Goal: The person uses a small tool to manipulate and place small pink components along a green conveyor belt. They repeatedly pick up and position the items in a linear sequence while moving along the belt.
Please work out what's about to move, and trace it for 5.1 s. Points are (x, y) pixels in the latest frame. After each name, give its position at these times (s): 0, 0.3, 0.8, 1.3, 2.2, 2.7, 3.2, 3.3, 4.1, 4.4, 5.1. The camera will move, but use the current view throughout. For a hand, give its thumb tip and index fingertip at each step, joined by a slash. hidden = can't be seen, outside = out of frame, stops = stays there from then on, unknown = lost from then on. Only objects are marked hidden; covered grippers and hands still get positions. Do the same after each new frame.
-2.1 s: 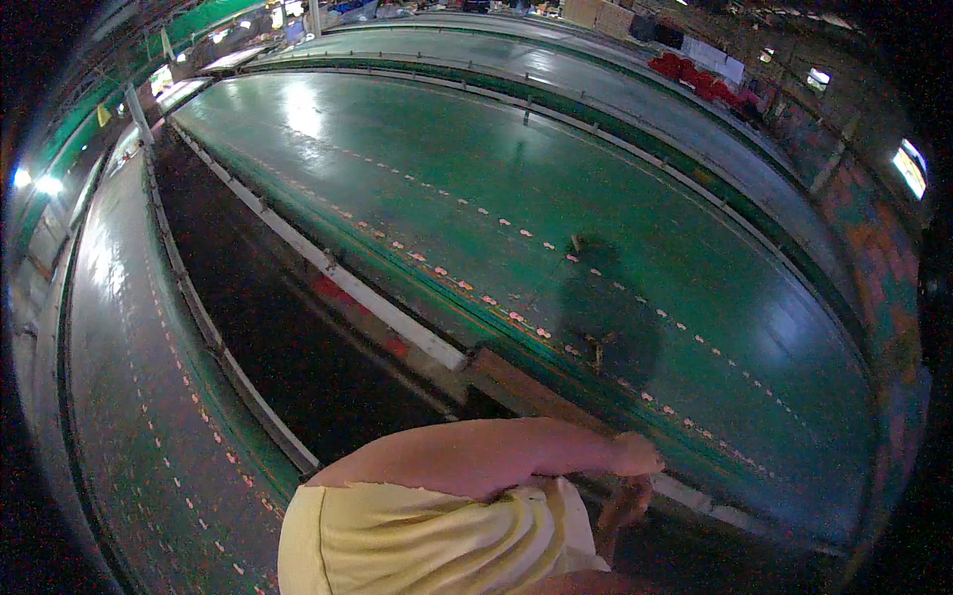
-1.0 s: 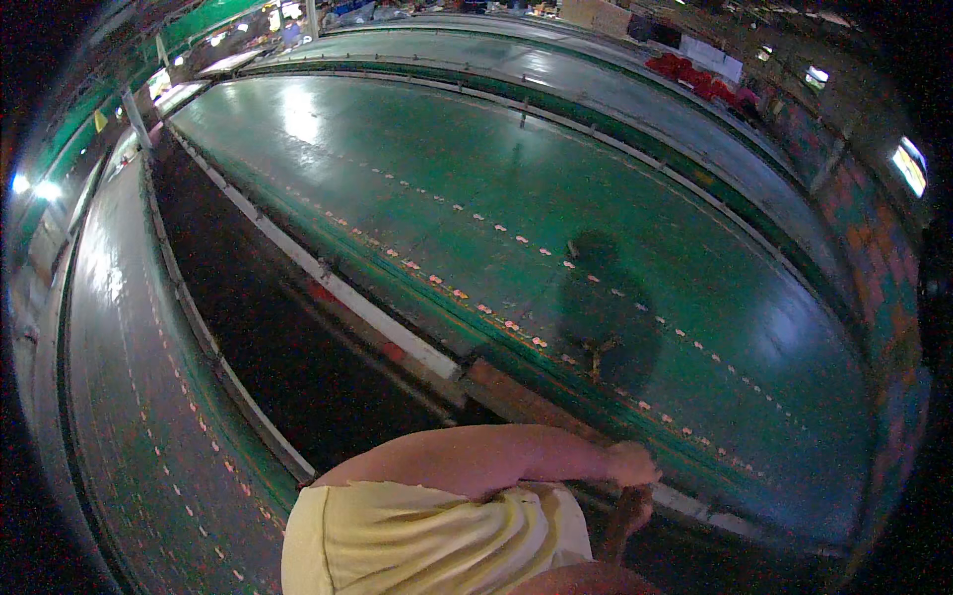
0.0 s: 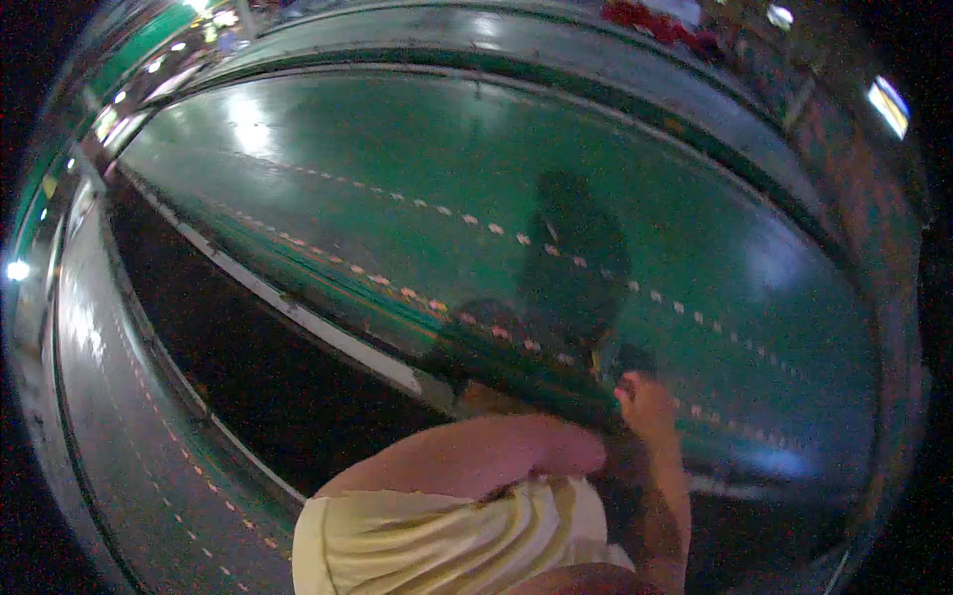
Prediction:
small metal clamp: (599, 366) (592, 335) (611, 363) (695, 458) (652, 475) hidden hidden hidden hidden hidden (650, 458)
small dark wrench: hidden hidden hidden hidden (622, 479) (639, 483) hidden hidden hidden (656, 508) (633, 495)
left hand: (652, 473)/(663, 463) (654, 466)/(662, 458) (661, 460)/(663, 453) (656, 471)/(652, 467) (639, 448)/(649, 446) (650, 454)/(648, 450) (646, 460)/(650, 455) (647, 460)/(651, 456) (649, 454)/(644, 447) (624, 460)/(627, 453) (609, 461)/(619, 437)
right hand: (617, 392)/(627, 374) (591, 365)/(596, 336) (610, 370)/(617, 359) (684, 432)/(698, 416) (620, 483)/(634, 472) (627, 483)/(643, 468) (633, 482)/(632, 471) (638, 481)/(632, 470) (643, 488)/(637, 479) (652, 501)/(647, 500) (626, 481)/(626, 480)

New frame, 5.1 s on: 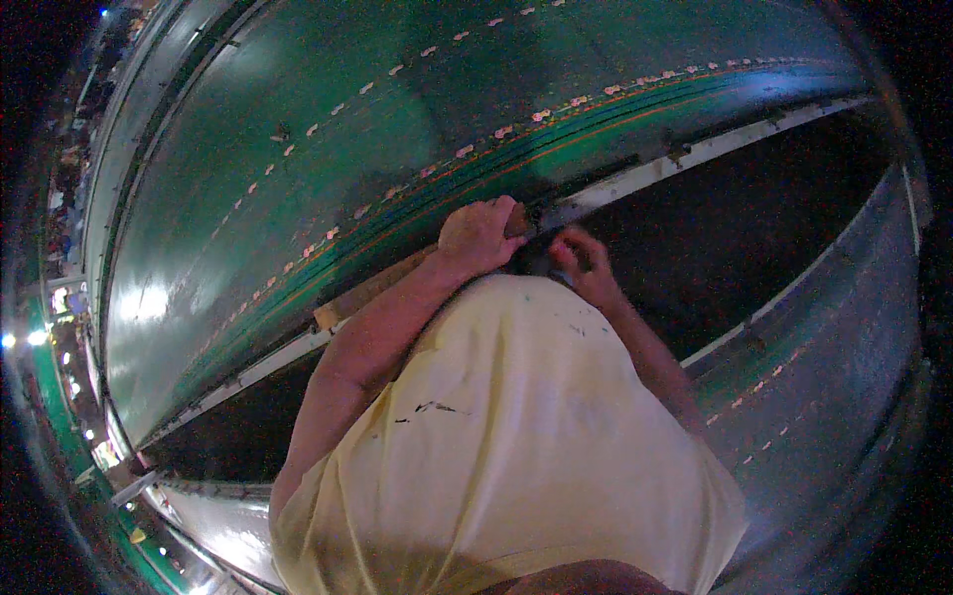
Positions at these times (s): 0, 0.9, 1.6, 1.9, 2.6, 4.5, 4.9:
wooden plank: (405, 271) (473, 202) (528, 101) (550, 106) (550, 106) (662, 135) (658, 160)
small metal clamp: (535, 217) (535, 217) (535, 217) (666, 178) (664, 169) (507, 237) (507, 237)
small dark wrench: (578, 256) (642, 249) (695, 218) (699, 223) (669, 199) hidden hidden
left hand: (520, 242)/(507, 213) (480, 226)/(463, 191) (615, 100)/(622, 64) (658, 172)/(675, 149) (665, 177)/(667, 159) (681, 157)/(662, 128) (683, 182)/(663, 160)
right hand: (554, 249)/(556, 246) (627, 245)/(622, 235) (683, 219)/(677, 216) (681, 223)/(677, 223) (670, 226)/(668, 217) (740, 116)/(740, 107) (748, 134)/(745, 121)

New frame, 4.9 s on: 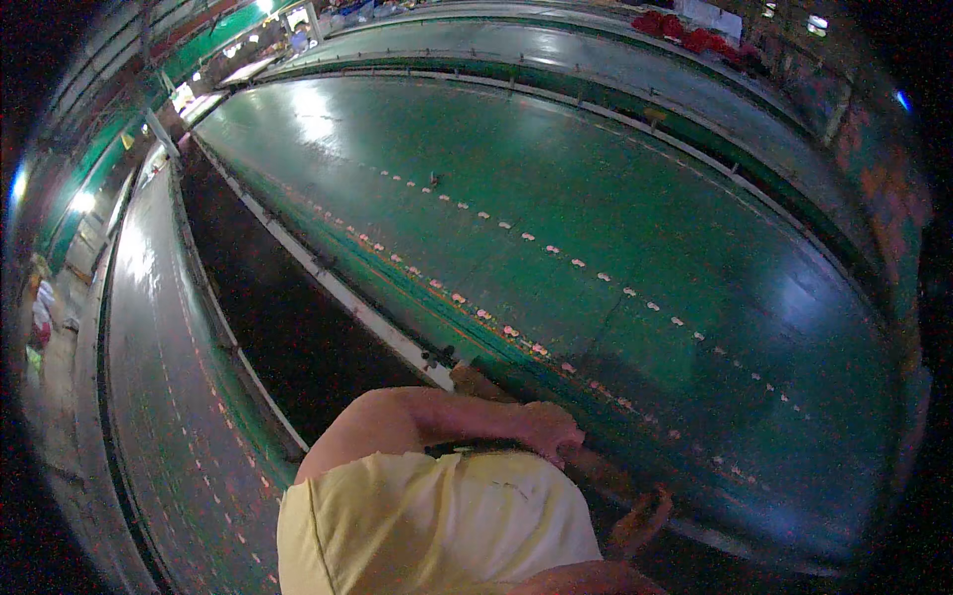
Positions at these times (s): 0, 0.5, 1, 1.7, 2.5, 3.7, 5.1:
wooden plank: (558, 439) (530, 428) (535, 418) (525, 404) (522, 405) stops
left hand: (555, 468)/(566, 445) (534, 456)/(551, 433) (544, 450)/(559, 425) (560, 457)/(581, 435) (600, 487)/(637, 469) (608, 475)/(620, 472) (600, 476)/(624, 473)
right hand: (648, 496)/(659, 488) (628, 503)/(639, 493) (631, 497)/(642, 487) (622, 480)/(634, 469) (621, 487)/(644, 476) (591, 509)/(608, 494) (590, 504)/(607, 490)

